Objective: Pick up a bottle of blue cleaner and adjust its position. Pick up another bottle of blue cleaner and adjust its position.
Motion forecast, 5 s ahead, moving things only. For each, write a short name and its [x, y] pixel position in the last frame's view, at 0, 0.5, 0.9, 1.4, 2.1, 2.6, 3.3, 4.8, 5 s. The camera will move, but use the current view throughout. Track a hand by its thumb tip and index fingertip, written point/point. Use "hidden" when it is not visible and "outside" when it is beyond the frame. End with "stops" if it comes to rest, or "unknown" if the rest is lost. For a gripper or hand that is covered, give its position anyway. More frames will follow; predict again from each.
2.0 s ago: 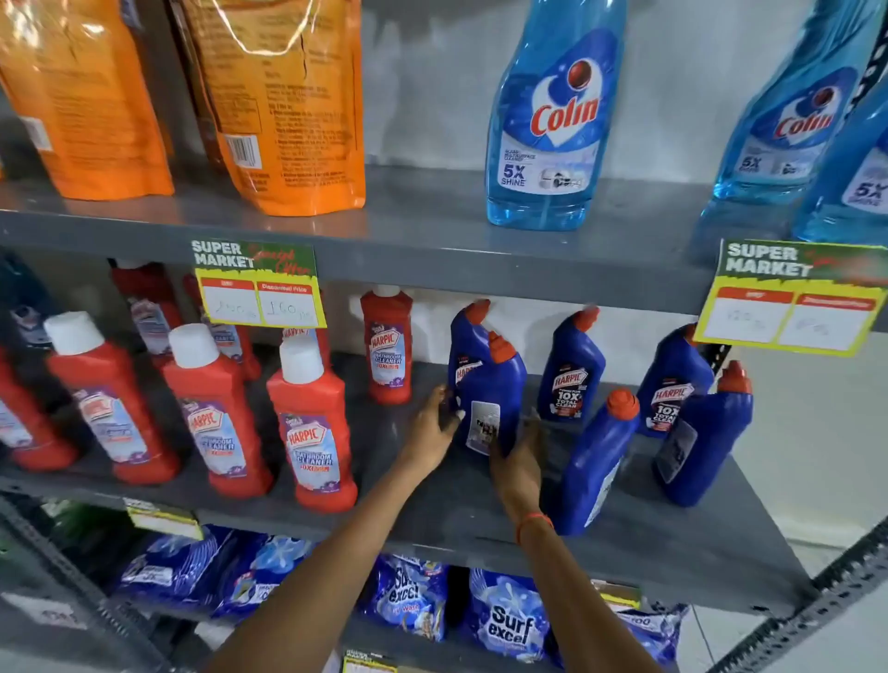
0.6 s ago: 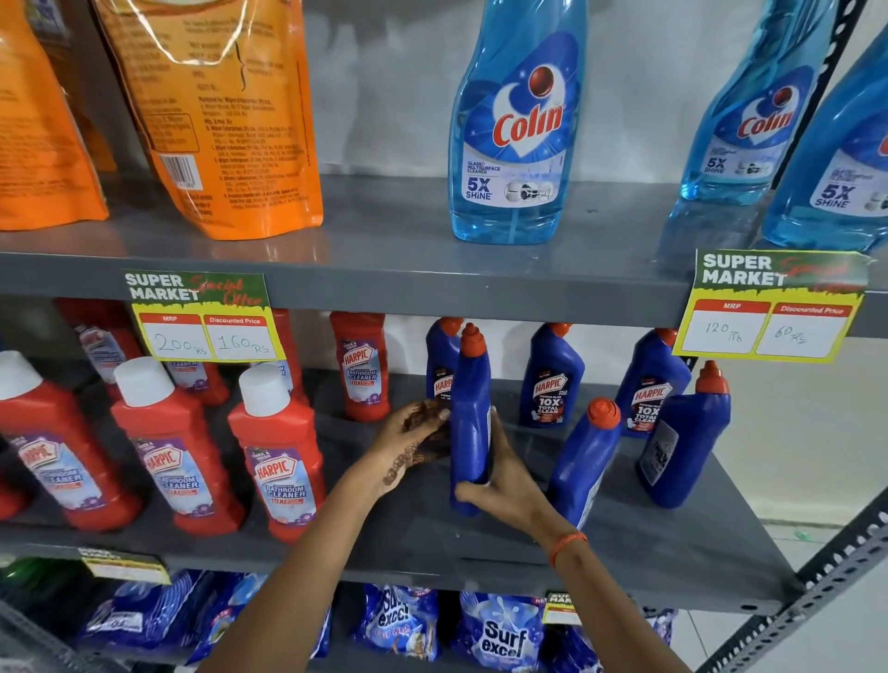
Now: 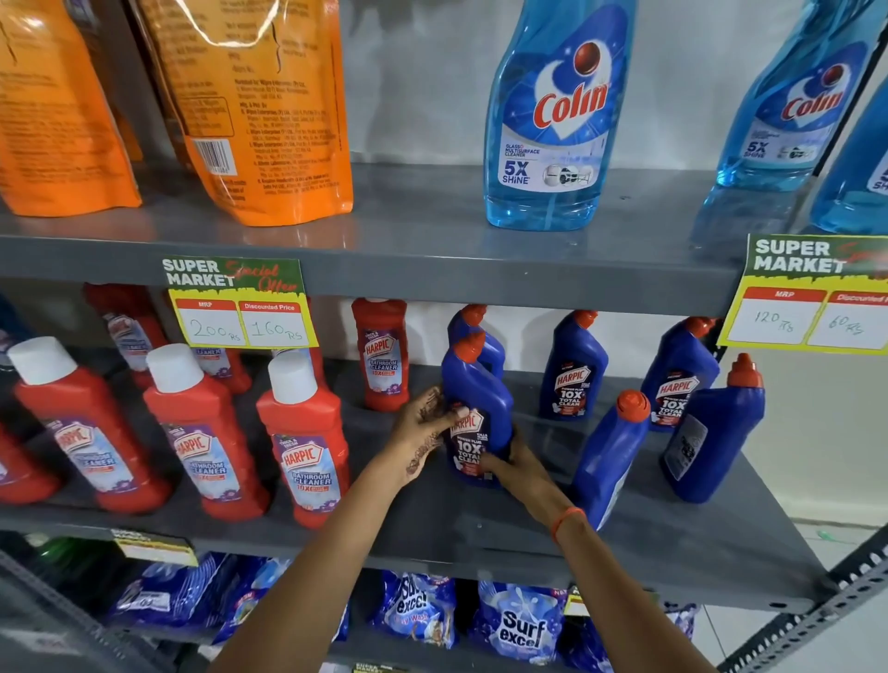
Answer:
blue Harpic bottle: [609, 461] [609, 461] [609, 461] [605, 463] [607, 420] [571, 415] [581, 429] stops
left hand: [468, 415]/[465, 391] [458, 423]/[441, 391] [477, 424]/[426, 376] [622, 475]/[592, 442] [628, 422]/[597, 381] [595, 419]/[581, 398] [612, 437]/[552, 375] [726, 386]/[723, 368] [732, 414]/[708, 390]
right hand: [477, 460]/[484, 426] [471, 452]/[468, 418] [499, 434]/[508, 394] [636, 484]/[641, 453] [615, 486]/[607, 449] [585, 478]/[603, 426] [619, 479]/[626, 437] [720, 468]/[711, 432] [717, 459]/[720, 421]

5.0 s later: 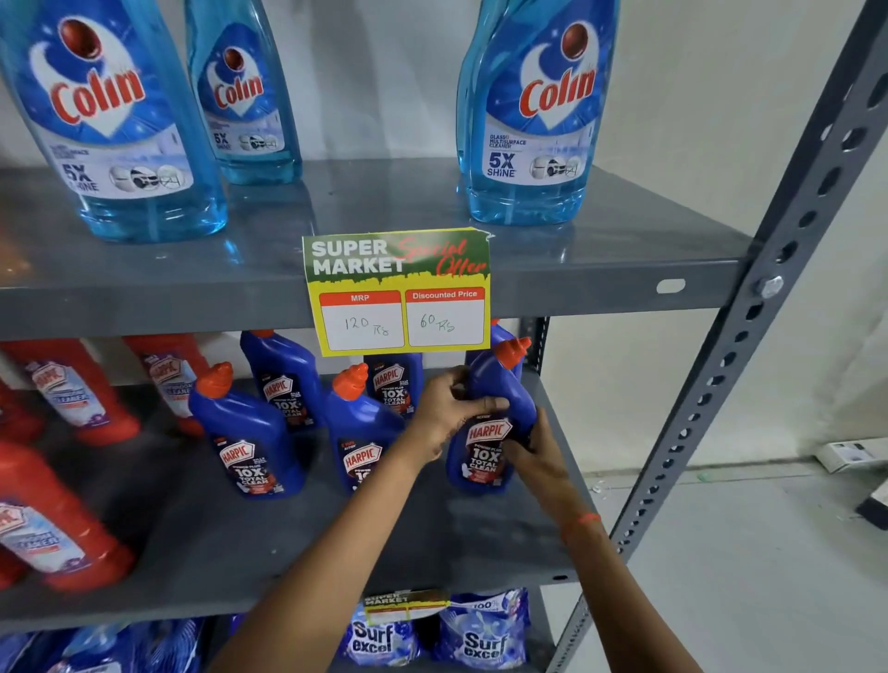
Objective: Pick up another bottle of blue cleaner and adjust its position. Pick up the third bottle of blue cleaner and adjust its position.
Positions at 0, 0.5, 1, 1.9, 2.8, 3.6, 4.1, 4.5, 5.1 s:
blue Harpic bottle: [364, 430] [364, 430] [364, 430] [364, 430] [373, 432] [394, 473] [388, 480] stops
blue Harpic bottle: [493, 419] [501, 416] [518, 427] [533, 474] [532, 490] stops
left hand: [503, 401]/[489, 378] [499, 428]/[493, 405] [517, 486]/[504, 464] [539, 551]/[513, 514] [370, 476]/[356, 447] [376, 544]/[369, 503] [375, 550]/[358, 478] [208, 430]/[219, 400] [254, 488]/[249, 455]
right hand: [502, 445]/[507, 407] [518, 446]/[515, 411] [539, 485]/[534, 450] [556, 541]/[556, 511] [382, 466]/[403, 440] [410, 522]/[412, 501] [415, 508]/[435, 476] [234, 444]/[252, 386] [264, 465]/[287, 444]

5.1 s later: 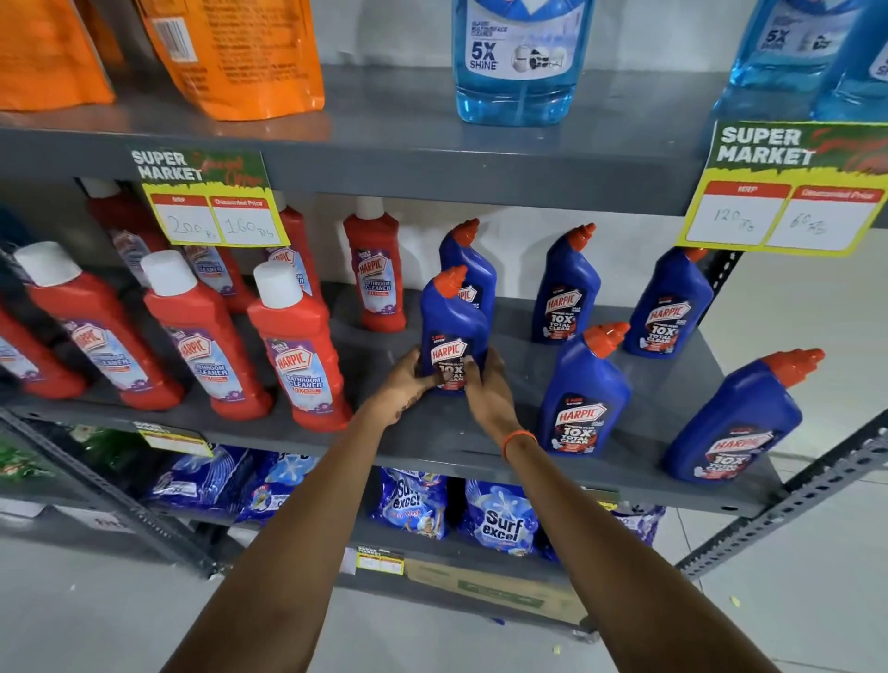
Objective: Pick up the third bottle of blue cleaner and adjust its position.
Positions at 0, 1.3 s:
blue Harpic bottle: [452, 333] [446, 374]
left hand: [452, 378]/[440, 351] [440, 430]/[431, 400]
right hand: [466, 359]/[477, 346] [454, 431]/[475, 403]

